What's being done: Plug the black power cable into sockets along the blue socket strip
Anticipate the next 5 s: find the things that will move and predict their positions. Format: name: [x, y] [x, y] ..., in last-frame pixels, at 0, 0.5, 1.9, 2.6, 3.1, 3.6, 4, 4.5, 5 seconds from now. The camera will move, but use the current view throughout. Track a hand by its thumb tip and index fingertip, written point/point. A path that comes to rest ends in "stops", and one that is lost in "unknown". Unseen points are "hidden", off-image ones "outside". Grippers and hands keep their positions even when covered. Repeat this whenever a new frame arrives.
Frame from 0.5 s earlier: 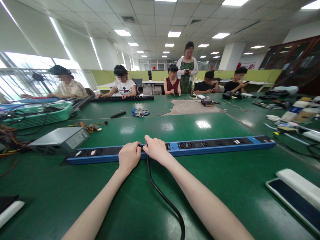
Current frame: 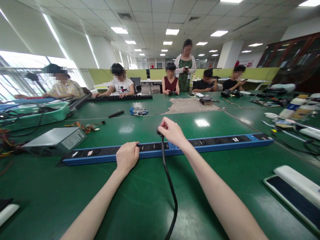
black power cable: [170, 183] [188, 186] [184, 185] [206, 190] [207, 192] [206, 192] [207, 190] [218, 183] [220, 184]
left hand: [137, 146]/[140, 143] [164, 157]/[170, 145] [163, 157]/[171, 146] [163, 157]/[171, 145] [163, 157]/[170, 146] [184, 157]/[190, 145] stops
right hand: [160, 129]/[162, 129] [175, 139]/[176, 139] [180, 131]/[181, 131] [199, 138]/[199, 137] [197, 141]/[197, 140] [197, 140]/[198, 140] [199, 140]/[199, 139] [217, 124]/[218, 123] [221, 132]/[219, 134]

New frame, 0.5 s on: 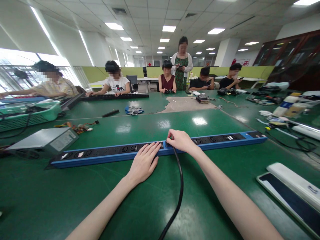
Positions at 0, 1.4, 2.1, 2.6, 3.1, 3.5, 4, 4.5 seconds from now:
black power cable: [182, 187] [177, 186] [200, 190] [200, 192] [200, 193] [201, 190] [211, 183] [214, 184]
left hand: [158, 158]/[164, 145] [157, 158]/[165, 146] [157, 158]/[164, 145] [156, 158]/[164, 146] [178, 157]/[185, 145] stops
right hand: [169, 139]/[171, 138] [174, 131]/[175, 130] [193, 137]/[194, 137] [192, 140]/[192, 139] [192, 140]/[192, 139] [193, 140]/[194, 138] [212, 124]/[213, 122] [216, 131]/[214, 133]

